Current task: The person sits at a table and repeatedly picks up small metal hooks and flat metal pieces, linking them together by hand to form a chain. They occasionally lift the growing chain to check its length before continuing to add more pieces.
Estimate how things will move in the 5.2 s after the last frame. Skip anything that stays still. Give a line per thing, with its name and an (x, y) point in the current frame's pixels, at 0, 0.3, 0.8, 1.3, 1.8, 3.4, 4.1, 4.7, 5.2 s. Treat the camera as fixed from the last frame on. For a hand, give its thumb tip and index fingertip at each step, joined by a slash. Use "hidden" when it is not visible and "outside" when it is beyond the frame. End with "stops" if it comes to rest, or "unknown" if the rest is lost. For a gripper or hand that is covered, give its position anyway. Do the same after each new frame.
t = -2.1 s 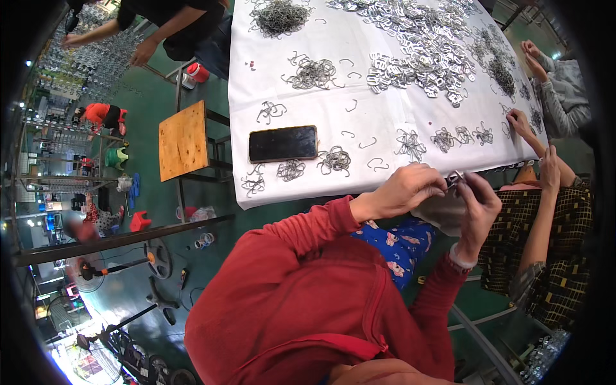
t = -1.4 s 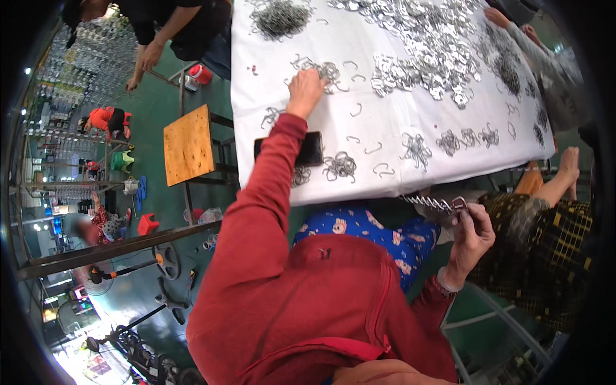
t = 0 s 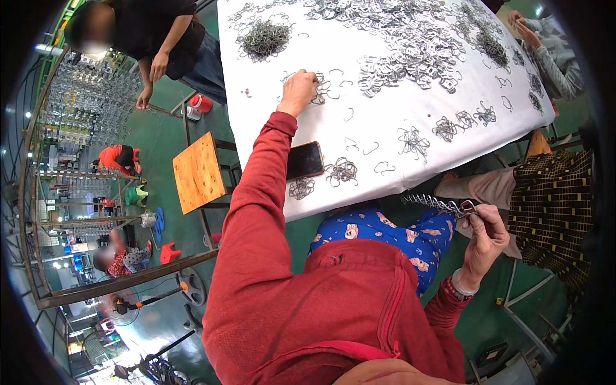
chain of metal buckles and hooks: (444, 204) (442, 203) (440, 211) (442, 199) (459, 208) (438, 227) (437, 203) (474, 207) (448, 205)
flat metal buckle: hidden hidden hidden hidden hidden (439, 81) (460, 151) hidden hidden
left hand: (315, 84)/(316, 83) (315, 79)/(313, 76) (338, 156)/(338, 152) (323, 83)/(322, 80) (331, 70)/(336, 66) (435, 223)/(441, 219) (432, 192)/(438, 190) (459, 216)/(462, 209) (328, 75)/(326, 73)
right hand: (470, 217)/(475, 211) (470, 216)/(474, 212) (466, 216)/(471, 209) (468, 216)/(472, 210) (461, 201)/(464, 192) (440, 89)/(440, 82) (464, 158)/(463, 147) (477, 218)/(481, 211) (473, 215)/(481, 211)

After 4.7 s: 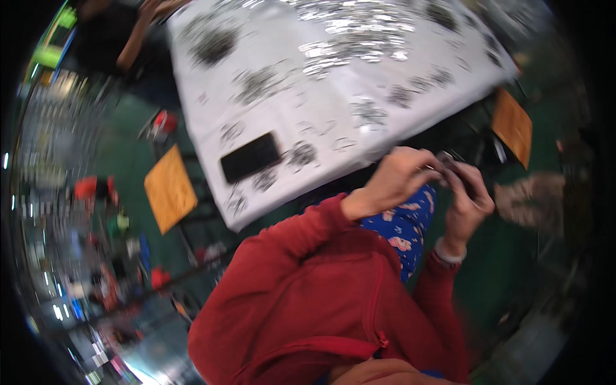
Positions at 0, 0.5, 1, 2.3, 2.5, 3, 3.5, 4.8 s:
chain of metal buckles and hooks: (445, 164) (415, 167) (406, 173) (392, 192) (392, 191) hidden hidden (427, 145)
flat metal buckle: hidden hidden hidden hidden hidden (350, 57) (356, 49) (428, 141)
left hand: (431, 177)/(432, 169) (273, 67)/(271, 66) (283, 75)/(281, 75) (447, 150)/(445, 147) (450, 154)/(448, 151) (449, 148)/(449, 144) (421, 180)/(424, 171) (424, 164)/(422, 156)
right hand: (451, 176)/(453, 166) (446, 173)/(452, 166) (456, 168)/(446, 150) (447, 139)/(443, 130) (435, 76)/(429, 67) (357, 57)/(350, 51) (356, 66)/(355, 59) (438, 153)/(438, 143)

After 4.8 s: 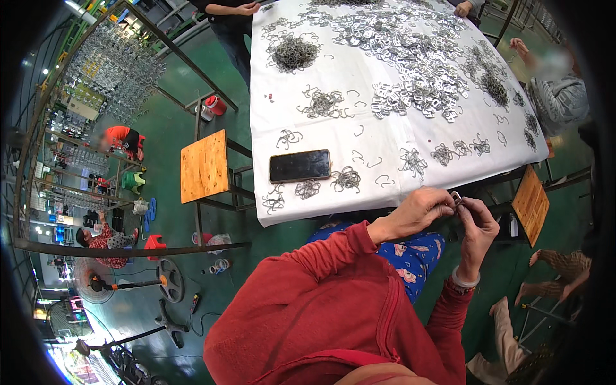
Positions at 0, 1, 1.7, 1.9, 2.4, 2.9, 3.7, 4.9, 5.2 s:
chain of metal buckles and hooks: (454, 199) (441, 209) (464, 222) (474, 232) (511, 262) hidden (534, 221) (549, 239) (551, 260)
small wire hook: hidden hidden hidden (492, 199) (544, 216) hidden hidden hidden hidden
left hand: (448, 213)/(448, 207) (355, 99)/(354, 98) (474, 198)/(478, 193) (486, 198)/(488, 196) (537, 224)/(542, 217) unknown
right hand: (461, 208)/(463, 200) (470, 218)/(473, 212) (479, 213)/(481, 206) (487, 210)/(490, 204) (532, 226)/(542, 221) unknown

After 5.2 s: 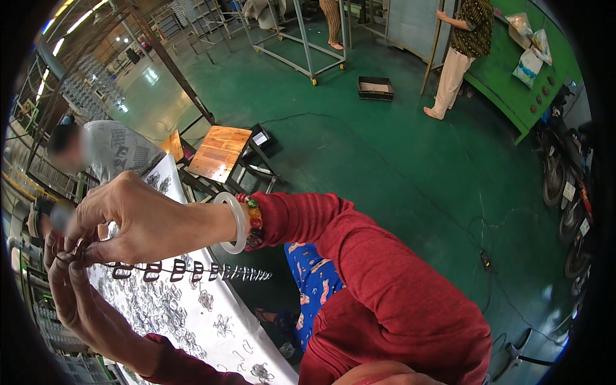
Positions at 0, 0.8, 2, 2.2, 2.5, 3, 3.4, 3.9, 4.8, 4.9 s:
chain of metal buckles and hooks: (176, 270) (247, 154) (451, 211) (450, 207) (455, 199) (480, 212) (484, 206) (473, 202) (407, 187) (412, 176)
left hand: (68, 265)/(65, 243) (246, 285)/(247, 278) (226, 275)/(230, 268) stops
right hand: (92, 264)/(78, 247) outside unknown

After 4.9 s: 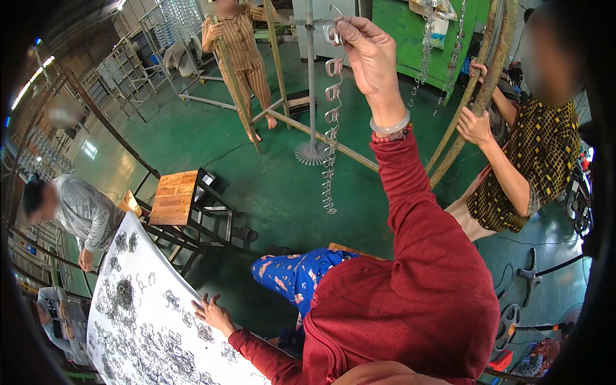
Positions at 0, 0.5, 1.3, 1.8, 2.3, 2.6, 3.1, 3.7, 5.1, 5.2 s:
chain of metal buckles and hooks: (331, 125) (338, 89) (332, 77) (341, 91) (359, 83) (367, 80) (367, 64) (375, 57) (364, 77) (364, 77)
right hand: (343, 27)/(338, 20) outside outside outside unknown

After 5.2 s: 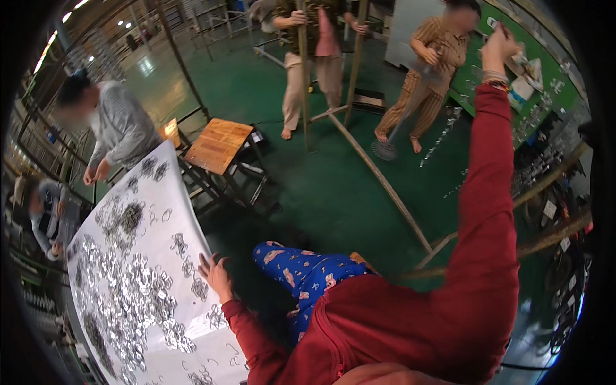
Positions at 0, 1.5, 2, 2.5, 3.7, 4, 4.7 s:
chain of metal buckles and hooks: (454, 116) (461, 63) (440, 63) hidden hidden hidden hidden
left hand: (222, 271)/(228, 261) (225, 275)/(224, 262) (222, 274)/(226, 266) (232, 260)/(231, 255) (189, 361)/(182, 358) (193, 364)/(193, 365) (189, 350)/(190, 354)
right hand: (497, 21)/(498, 22) outside (483, 2)/outside unknown

